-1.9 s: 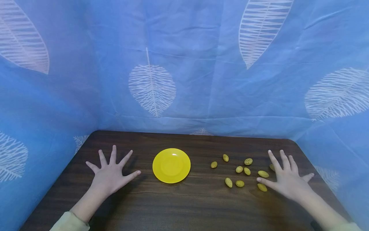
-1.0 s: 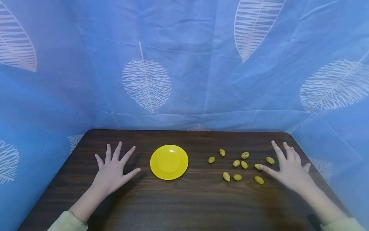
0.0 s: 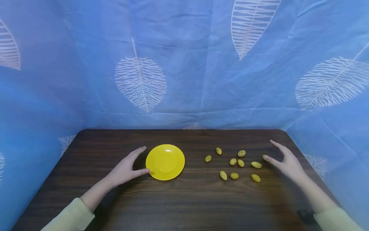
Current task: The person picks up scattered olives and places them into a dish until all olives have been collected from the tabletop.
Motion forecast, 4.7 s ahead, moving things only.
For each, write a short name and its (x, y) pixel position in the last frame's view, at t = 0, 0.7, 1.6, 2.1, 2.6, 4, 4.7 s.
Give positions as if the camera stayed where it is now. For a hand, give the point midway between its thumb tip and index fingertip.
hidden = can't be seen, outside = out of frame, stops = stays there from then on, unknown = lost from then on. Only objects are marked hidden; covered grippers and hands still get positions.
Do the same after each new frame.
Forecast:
yellow-green olive: (265, 157) (266, 157) (266, 157) (257, 152) (235, 150) (173, 160) (168, 169)
right hand: (271, 148) (269, 153) (268, 156) (259, 152) (238, 149) (177, 160) (170, 171)

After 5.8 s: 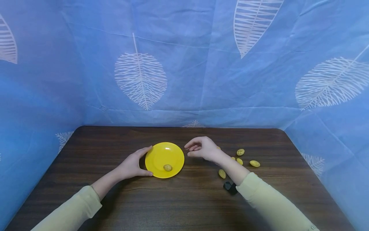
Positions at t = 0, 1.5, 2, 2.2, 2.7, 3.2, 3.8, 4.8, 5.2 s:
yellow-green olive: hidden (207, 156) (206, 156) (203, 155) (191, 154) (179, 156) (174, 161) stops
right hand: (191, 151) (211, 157) (209, 156) (206, 155) (194, 154) (182, 157) (176, 161) (176, 162) (183, 152)

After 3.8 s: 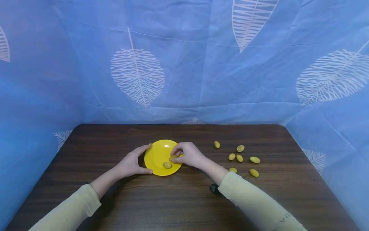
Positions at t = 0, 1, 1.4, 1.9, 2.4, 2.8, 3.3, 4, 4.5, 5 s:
right hand: (175, 159) (175, 160) (182, 150) (196, 142) (211, 138) (218, 140) (221, 142) (220, 144) (221, 144) (215, 142)

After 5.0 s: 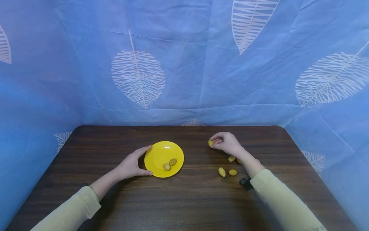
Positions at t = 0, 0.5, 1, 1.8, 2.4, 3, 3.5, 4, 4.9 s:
yellow-green olive: (210, 143) (199, 146) (186, 148) (175, 153) stops
right hand: (215, 144) (203, 146) (190, 149) (180, 154) (179, 155) (179, 155) (188, 152) (202, 155) (222, 165)

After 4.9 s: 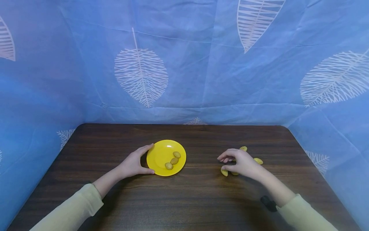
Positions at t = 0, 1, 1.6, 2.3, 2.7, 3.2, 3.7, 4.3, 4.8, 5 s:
yellow-green olive: (224, 171) (224, 171) (218, 167) (199, 161) (188, 158) (176, 153) (168, 153) (168, 156) stops
right hand: (224, 164) (226, 172) (220, 167) (203, 162) (191, 159) (178, 153) (171, 153) (171, 156) stops

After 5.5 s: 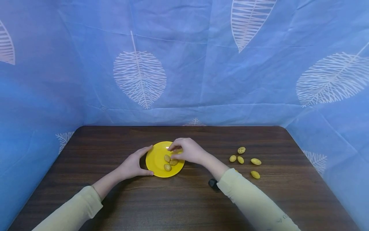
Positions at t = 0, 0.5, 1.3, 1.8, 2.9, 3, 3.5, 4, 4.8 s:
yellow-green olive: (234, 172) (234, 172) (234, 172) (234, 172) (234, 173) (234, 173) (234, 172) (229, 168) (211, 162)
right hand: (174, 154) (186, 156) (209, 163) (227, 162) (235, 172) (235, 172) (235, 173) (231, 169) (213, 162)

